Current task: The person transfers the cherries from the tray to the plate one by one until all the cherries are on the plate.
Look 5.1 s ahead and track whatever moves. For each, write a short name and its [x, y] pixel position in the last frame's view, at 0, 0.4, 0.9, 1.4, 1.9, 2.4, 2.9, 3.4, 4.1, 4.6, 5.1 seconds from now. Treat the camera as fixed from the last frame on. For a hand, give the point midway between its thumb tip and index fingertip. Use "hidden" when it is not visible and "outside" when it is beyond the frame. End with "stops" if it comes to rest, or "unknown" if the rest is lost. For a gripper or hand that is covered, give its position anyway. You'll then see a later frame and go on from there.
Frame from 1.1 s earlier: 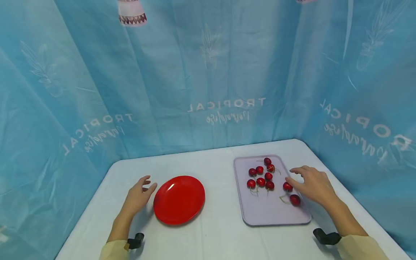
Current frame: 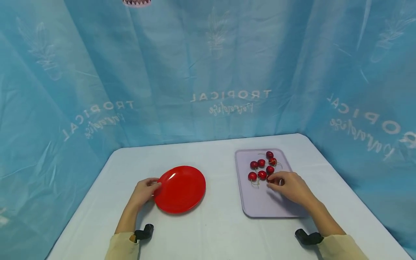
single dark red cherry: [272, 179] [271, 179] [272, 178] [266, 172] [249, 169] [235, 170] [221, 175] [205, 178] [192, 181] [184, 183] [177, 186]
right hand: [269, 184] [269, 185] [274, 183] [268, 179] [252, 175] [238, 178] [225, 181] [209, 185] [194, 188] [187, 189] [181, 192]

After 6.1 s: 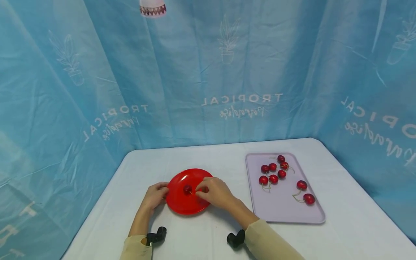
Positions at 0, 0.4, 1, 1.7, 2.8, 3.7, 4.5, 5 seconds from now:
right hand: [197, 194] [208, 193] [223, 190] [242, 189] [268, 188] stops

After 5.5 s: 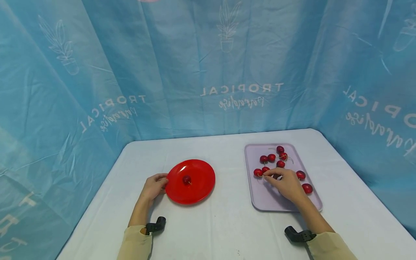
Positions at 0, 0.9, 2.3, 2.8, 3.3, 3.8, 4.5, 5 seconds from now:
pair of red cherries: [261, 172] [252, 171] [227, 174] [219, 173] [211, 172] [205, 171] [195, 170] [188, 172]
right hand: [266, 177] [257, 176] [233, 178] [223, 177] [215, 177] [208, 175] [198, 171] [191, 174]

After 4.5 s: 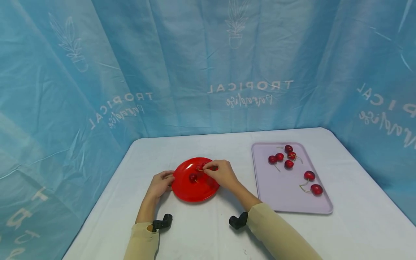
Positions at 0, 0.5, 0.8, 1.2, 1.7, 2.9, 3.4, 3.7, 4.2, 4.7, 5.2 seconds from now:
right hand: [204, 170] [198, 172] [198, 175] [200, 176] [209, 176] [237, 167] [245, 165] [251, 164] [260, 163] [272, 160] [286, 156]

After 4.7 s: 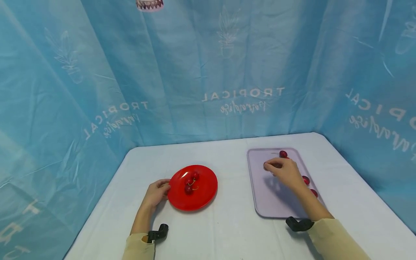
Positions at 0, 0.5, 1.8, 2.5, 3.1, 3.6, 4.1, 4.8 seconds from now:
pair of red cherries: [279, 166] [279, 166] [278, 165] [279, 168] [274, 166] [266, 167] [260, 168] [245, 172]
right hand: [267, 165] [280, 160] [291, 162] [291, 162] [284, 159] [275, 159] [268, 161] [253, 164]

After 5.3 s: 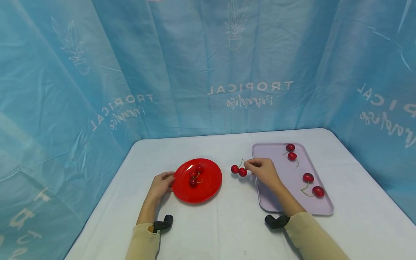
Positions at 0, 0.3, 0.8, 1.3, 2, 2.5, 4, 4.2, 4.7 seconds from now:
pair of red cherries: [239, 170] [233, 172] [222, 174] [211, 178] [204, 181] stops
right hand: [246, 164] [240, 165] [229, 166] [216, 171] [212, 175] [219, 172] [248, 169] [253, 168] [264, 168]

